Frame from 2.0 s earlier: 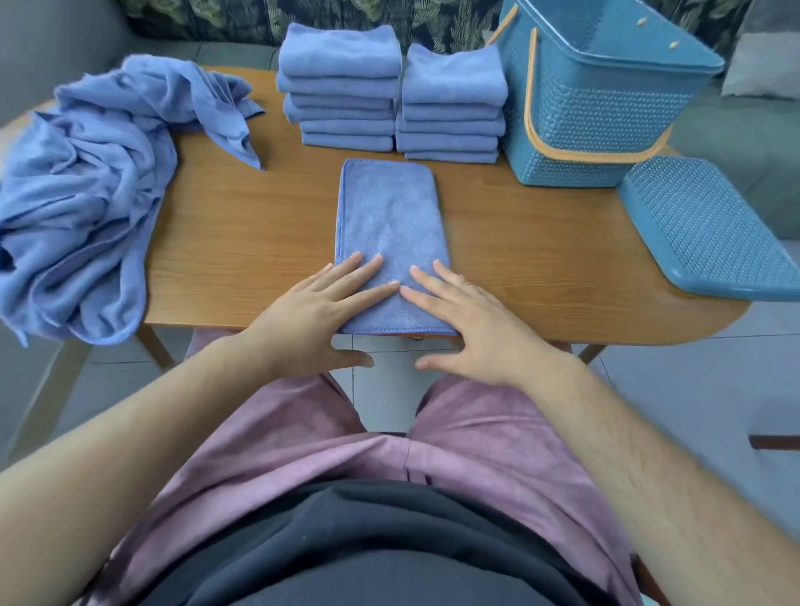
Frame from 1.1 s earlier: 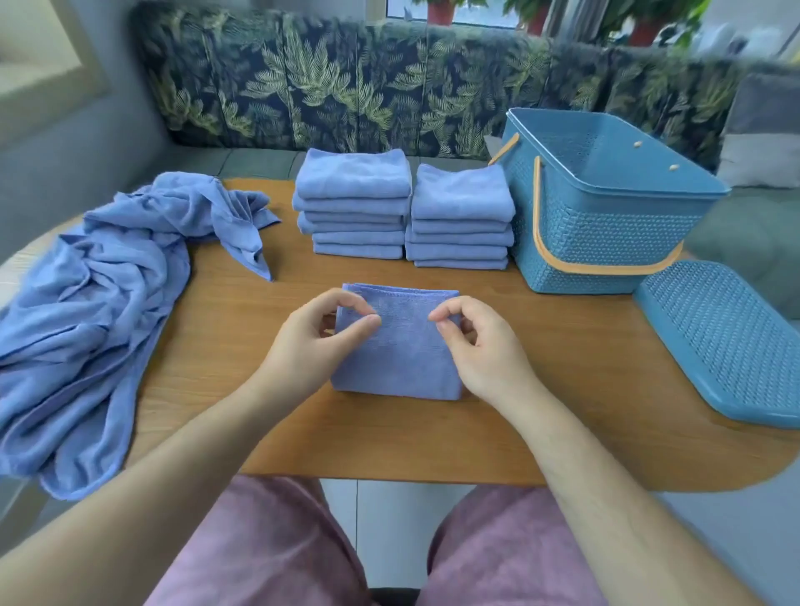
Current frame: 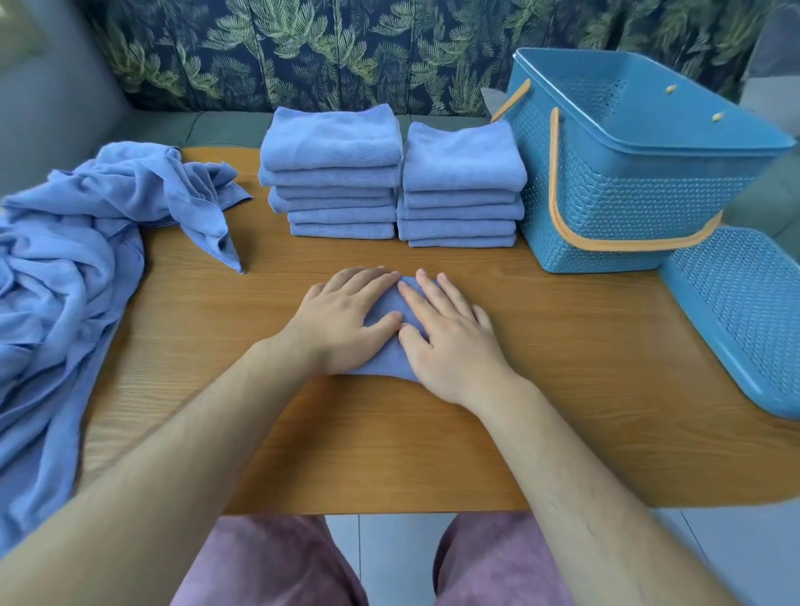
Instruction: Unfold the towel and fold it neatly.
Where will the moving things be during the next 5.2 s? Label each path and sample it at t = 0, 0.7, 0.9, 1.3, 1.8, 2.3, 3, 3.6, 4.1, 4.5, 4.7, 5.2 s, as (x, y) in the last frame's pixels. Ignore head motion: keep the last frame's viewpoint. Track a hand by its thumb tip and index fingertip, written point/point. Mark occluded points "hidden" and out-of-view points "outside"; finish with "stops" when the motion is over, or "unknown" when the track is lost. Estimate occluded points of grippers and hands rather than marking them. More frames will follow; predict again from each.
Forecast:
blue towel: (392, 327) (396, 293) (430, 173) (450, 142) (458, 143) (489, 141) stops
blue towel with Yoga Fitness print: hidden hidden hidden hidden hidden hidden (160, 224) (194, 304) (234, 324) (213, 289) (174, 273) (93, 187)
left hand: (400, 309)/(399, 268) (381, 302)/(382, 259) (416, 174)/(419, 129) (450, 147)/(453, 142) (451, 150)/(455, 136) (244, 226)/(244, 214) (189, 235)/(192, 236) (188, 296)/(196, 294) (170, 315)/(158, 295) (116, 295)/(107, 253) (37, 199)/(52, 172) outside
right hand: (404, 320)/(401, 277) (437, 312)/(438, 256) (487, 183)/(494, 126) (472, 151)/(474, 117) (466, 160)/(469, 136) (261, 232)/(250, 205) (220, 246)/(224, 257) (236, 298)/(265, 317) (187, 253)/(190, 268) (129, 201)/(146, 215) (71, 124)/(65, 123) outside

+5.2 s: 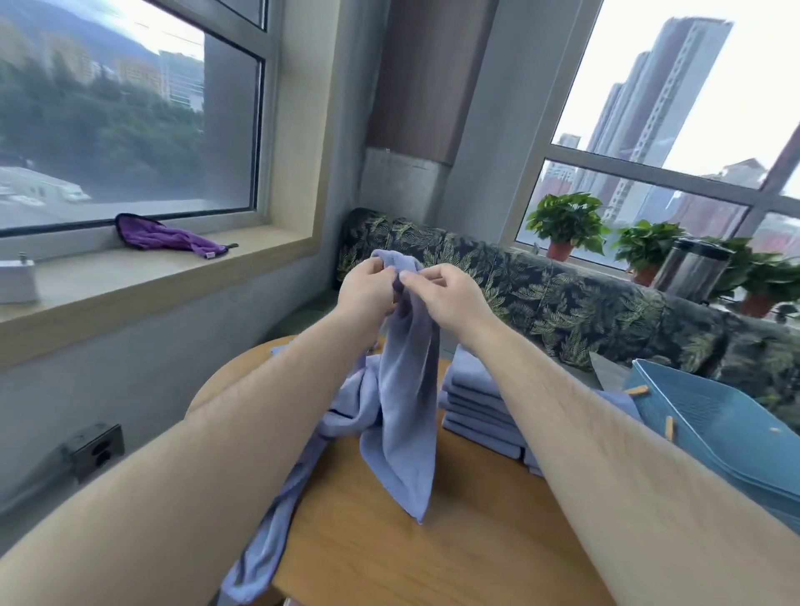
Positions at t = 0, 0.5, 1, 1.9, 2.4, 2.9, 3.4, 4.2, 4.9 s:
blue towel with Yoga Fitness print: (402, 381) (442, 389) (520, 498) (548, 497) (585, 425) (629, 462) (564, 478) (528, 536) (529, 575)
left hand: (390, 275)/(395, 281) (488, 285)/(483, 294) (487, 440)/(482, 444) (465, 389)/(466, 393) (520, 232)/(500, 234) (525, 279)/(523, 249) (501, 304)/(491, 299) (425, 530)/(421, 530) (437, 570)/(425, 576)
right hand: (407, 274)/(420, 289) (493, 279)/(492, 288) (602, 475)/(614, 493) (695, 507)/(691, 509) outside outside (744, 388)/(740, 390) outside outside

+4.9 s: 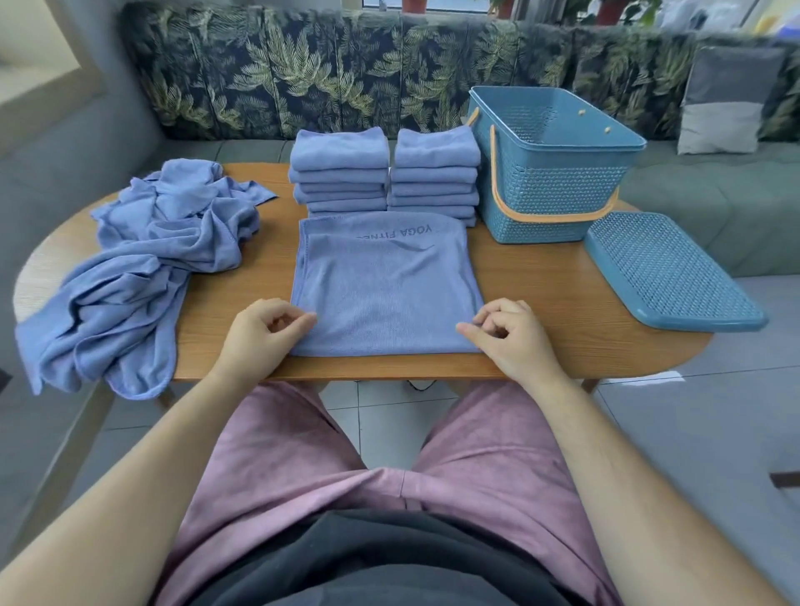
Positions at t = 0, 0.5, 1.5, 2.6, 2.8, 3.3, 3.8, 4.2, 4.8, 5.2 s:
blue towel with Yoga Fitness print: (386, 287) (387, 307) (387, 335) (385, 323) (385, 319) (382, 318) (385, 319) (388, 314) stops
left hand: (315, 315)/(309, 324) (337, 335)/(327, 337) (359, 255)/(357, 250) (322, 252)/(319, 246) (317, 243)/(319, 240) (308, 230)/(311, 226) (314, 241)/(319, 234) (319, 242)/(315, 236) (312, 225)/(307, 227) (304, 215)/(298, 218)
right hand: (461, 328)/(481, 346) (448, 342)/(465, 341) (428, 267)/(425, 253) (450, 253)/(452, 250) (455, 237)/(454, 237) (455, 246)/(449, 238) (444, 243)/(443, 244) (455, 234)/(458, 230) (458, 233)/(460, 231) (463, 233)/(462, 227)

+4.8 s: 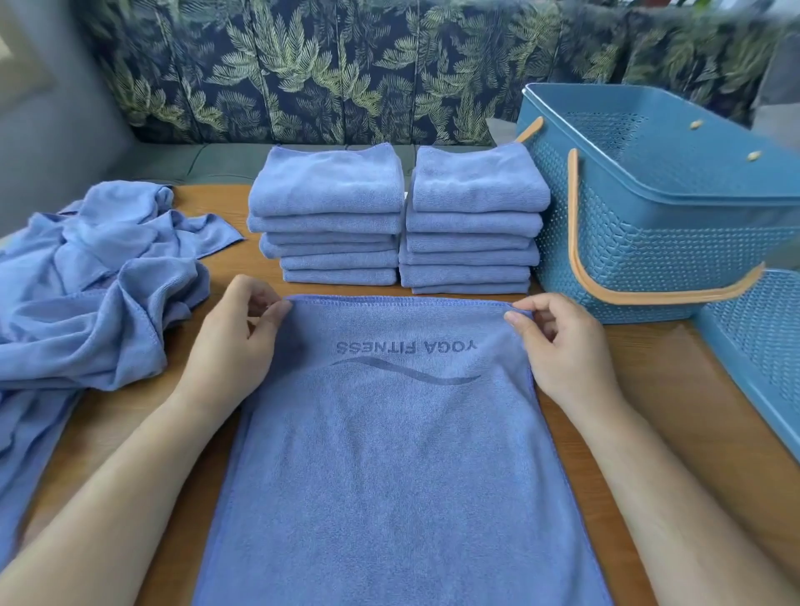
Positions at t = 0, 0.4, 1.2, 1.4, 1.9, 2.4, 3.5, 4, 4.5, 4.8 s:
blue towel with Yoga Fitness print: (400, 444) (398, 444) (401, 432) (397, 284) (391, 359) (401, 560) (405, 420) (404, 419) (409, 424) (400, 454)
left hand: (284, 304)/(276, 307) (270, 288)/(260, 294) (189, 193)/(202, 206) outside/(116, 0) (72, 290)/(65, 314) (158, 526)/(162, 562) (326, 359)/(318, 334) (346, 393)/(335, 345) (385, 397)/(417, 375) (383, 436)/(371, 402)
right hand: (510, 314)/(515, 311) (517, 313)/(516, 303) (601, 213)/(588, 214) (701, 39)/(692, 36) (683, 342)/(682, 344) (641, 548)/(630, 546) (496, 370)/(493, 326) (481, 404)/(496, 357) (395, 431)/(412, 410) (444, 430)/(424, 397)

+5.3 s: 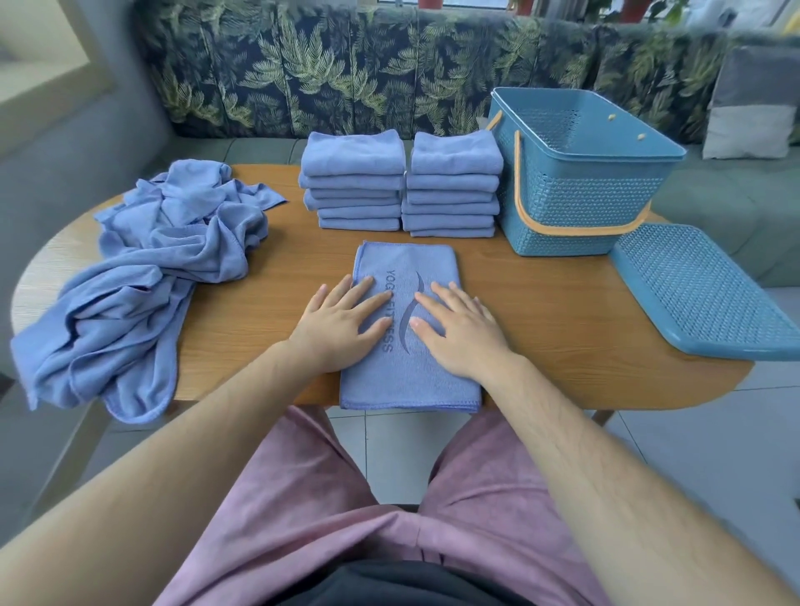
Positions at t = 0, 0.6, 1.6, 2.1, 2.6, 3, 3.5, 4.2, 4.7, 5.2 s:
blue towel with Yoga Fitness print: (408, 325) (408, 335) (404, 286) (403, 288) (405, 297) (391, 218) (356, 140) (354, 138) stops
blue towel: hidden hidden hidden hidden hidden hidden hidden hidden (216, 226) (190, 247)
left hand: (388, 320)/(388, 291) (349, 413)/(381, 379) (372, 258)/(381, 245) (402, 277)/(398, 253) (379, 298)/(374, 278) (352, 218)/(357, 192) (318, 136)/(316, 146) (345, 139)/(347, 143) (233, 229)/(232, 221) (192, 236)/(189, 230)
right hand: (416, 320)/(418, 293) (470, 407)/(443, 376) (432, 268)/(434, 250) (412, 281)/(412, 257) (427, 297)/(433, 277) (433, 217)/(422, 185) (390, 141)/(391, 139) (362, 135)/(364, 140) (258, 217)/(251, 216) (210, 253)/(231, 266)

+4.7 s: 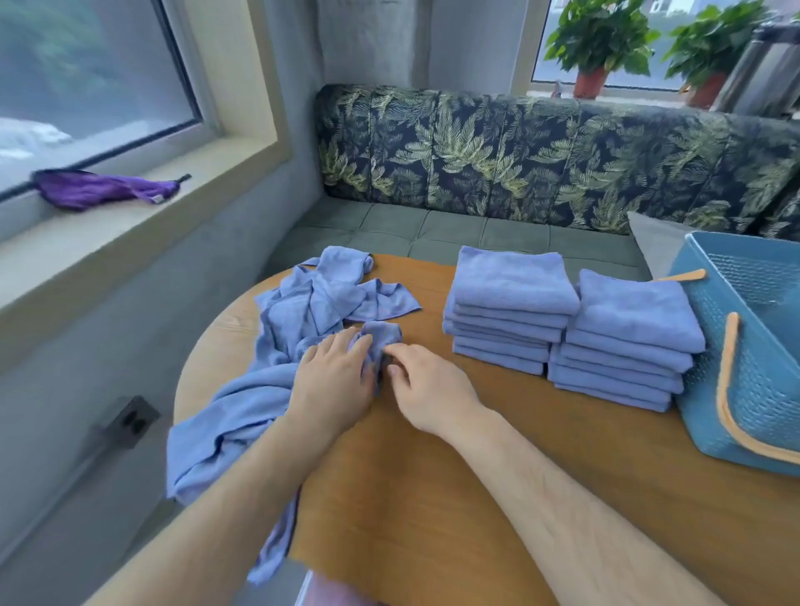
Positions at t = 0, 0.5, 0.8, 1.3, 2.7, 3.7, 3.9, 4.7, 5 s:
blue towel: (350, 362) (321, 380) (342, 366) (504, 453) (513, 460) (587, 371) (600, 381) (636, 420) (603, 426)
left hand: (365, 368)/(364, 351) (327, 372)/(324, 361) (362, 347)/(357, 332) (530, 367)/(510, 390) (473, 376)/(471, 380) (449, 183)/(448, 169) (496, 218)/(482, 167) (504, 245)/(498, 185) (482, 220)/(492, 217)
right hand: (393, 365)/(384, 356) (339, 388)/(354, 403) (379, 357)/(378, 372) (553, 365)/(537, 359) (638, 446)/(629, 457) outside outside outside outside

